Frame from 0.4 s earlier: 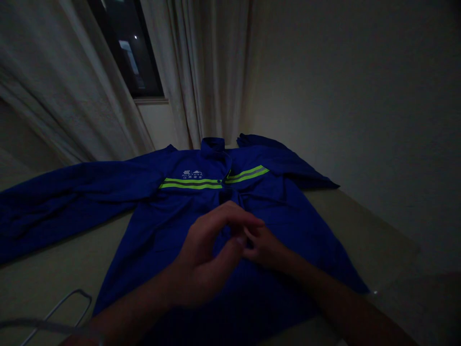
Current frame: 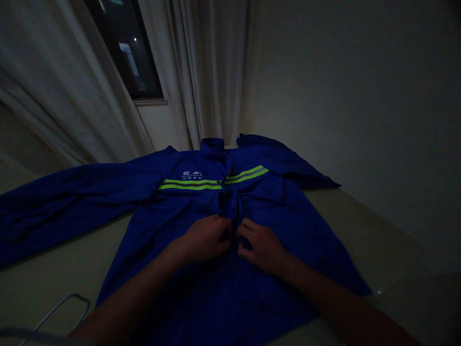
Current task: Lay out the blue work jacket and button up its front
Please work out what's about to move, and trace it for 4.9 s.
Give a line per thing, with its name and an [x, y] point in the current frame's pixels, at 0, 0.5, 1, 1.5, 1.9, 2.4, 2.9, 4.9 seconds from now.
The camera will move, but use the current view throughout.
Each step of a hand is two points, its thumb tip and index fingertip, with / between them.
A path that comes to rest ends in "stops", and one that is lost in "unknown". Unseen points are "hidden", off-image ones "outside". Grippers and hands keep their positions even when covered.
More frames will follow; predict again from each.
blue work jacket: [229, 211] [228, 213] [229, 213] [226, 221] [225, 224] [221, 206] [215, 205] [213, 212]
left hand: [226, 241]/[227, 240] [231, 247]/[227, 245] [225, 251]/[233, 247] [220, 213]/[220, 198] [218, 231]/[219, 211] [225, 170]/[217, 168] [214, 162]/[210, 149] [205, 157]/[207, 153]
right hand: [239, 243]/[238, 241] [241, 242]/[238, 241] [245, 234]/[245, 232] [257, 276]/[241, 256] [233, 250]/[224, 212] [220, 245]/[213, 221] [223, 244]/[215, 219] [216, 265]/[210, 243]

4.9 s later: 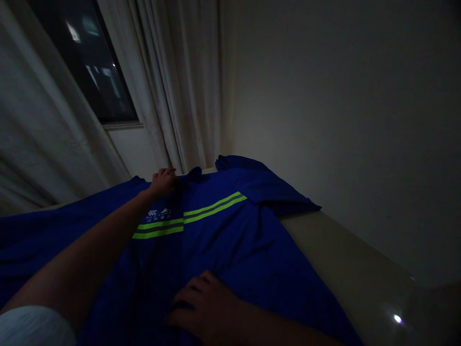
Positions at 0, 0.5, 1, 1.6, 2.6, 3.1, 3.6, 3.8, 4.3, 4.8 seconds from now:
blue work jacket: [186, 255] [184, 253] [181, 254] [183, 258] [200, 269] [198, 269] [196, 273] [195, 275] stops
left hand: [176, 187]/[179, 182] [180, 184]/[182, 174] [179, 193]/[178, 191] [193, 198]/[197, 188] [191, 245]/[194, 248] [191, 246]/[196, 246] [189, 245]/[195, 241] [189, 244]/[193, 241] [187, 242]/[188, 242] [188, 244]/[193, 242]
right hand: outside/[167, 321] [172, 337]/[167, 319] outside/[167, 322] outside/[181, 335] [205, 240]/[198, 230] [204, 237]/[196, 233] [198, 237]/[192, 235] [199, 238]/[195, 236] [193, 240]/[191, 243] [194, 244]/[192, 241]

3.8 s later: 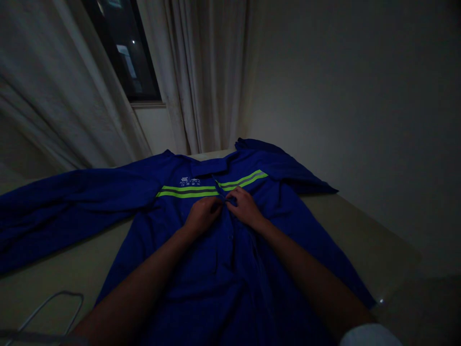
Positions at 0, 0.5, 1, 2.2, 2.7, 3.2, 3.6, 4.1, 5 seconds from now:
blue work jacket: [225, 229] [224, 228] [224, 228] [222, 229] [222, 228] [224, 230] [225, 229] [234, 224] [237, 225]
left hand: [219, 206]/[222, 204] [217, 204]/[218, 204] [219, 205]/[222, 204] [219, 200]/[213, 196] [221, 202]/[214, 197] [218, 219]/[220, 206] [222, 215]/[220, 204] [227, 239]/[231, 239] [229, 238]/[231, 242]
right hand: [227, 202]/[224, 200] [223, 202]/[222, 205] [224, 206]/[222, 203] [223, 203]/[220, 204] [221, 206]/[221, 200] [221, 211]/[223, 205] [240, 223]/[235, 215] [245, 222]/[241, 215] [252, 226]/[250, 223]

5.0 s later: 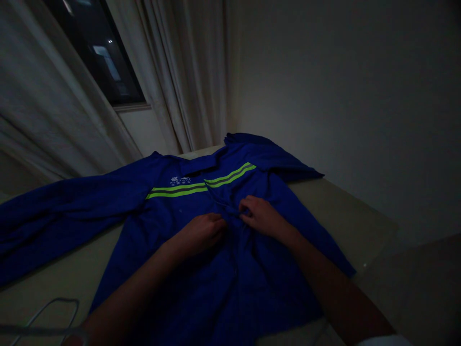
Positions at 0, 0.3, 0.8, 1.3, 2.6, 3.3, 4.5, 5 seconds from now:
left hand: [220, 231]/[223, 234] [221, 225]/[224, 228] [220, 222]/[223, 222] [220, 220]/[223, 219] [221, 221]/[222, 224] [220, 219]/[225, 218] [222, 217]/[215, 210] [221, 216]/[214, 209]
right hand: [242, 217]/[239, 215] [230, 220]/[227, 217] [231, 223]/[226, 222] [229, 224]/[224, 213] [230, 222]/[227, 219] [228, 218]/[227, 217] [227, 221]/[225, 219] [221, 222]/[223, 219]

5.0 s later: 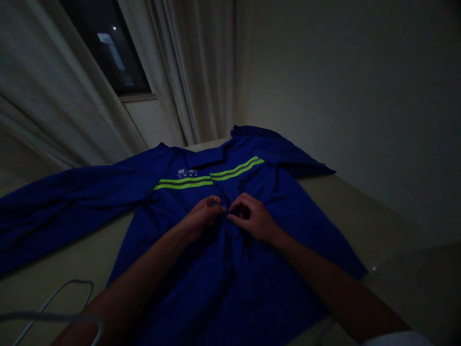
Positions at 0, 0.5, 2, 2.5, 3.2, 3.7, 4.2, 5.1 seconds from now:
blue work jacket: [226, 213] [227, 213] [229, 222] stops
left hand: [229, 209]/[221, 202] [230, 212]/[224, 207] [244, 262]/[245, 262] [243, 262]/[251, 258] [247, 266]/[255, 259] [244, 266]/[247, 264] [239, 262]/[241, 260] [239, 255]/[240, 257]
right hand: [228, 215]/[230, 212] [230, 213]/[231, 207] [270, 248]/[262, 248] [270, 259]/[257, 246] [268, 257]/[264, 248] [261, 266]/[254, 259] [253, 255]/[249, 255] [252, 263]/[246, 261]

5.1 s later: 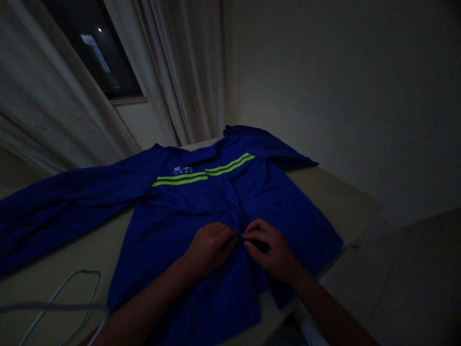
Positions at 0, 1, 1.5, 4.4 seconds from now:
blue work jacket: [226, 210] [225, 209] [224, 211] [213, 208]
left hand: [235, 238]/[236, 240] [239, 237]/[231, 242] [238, 236]/[229, 241] [128, 145]/[115, 132]
right hand: [246, 241]/[241, 240] [247, 244]/[239, 246] [241, 247]/[238, 248] [223, 223]/[216, 200]

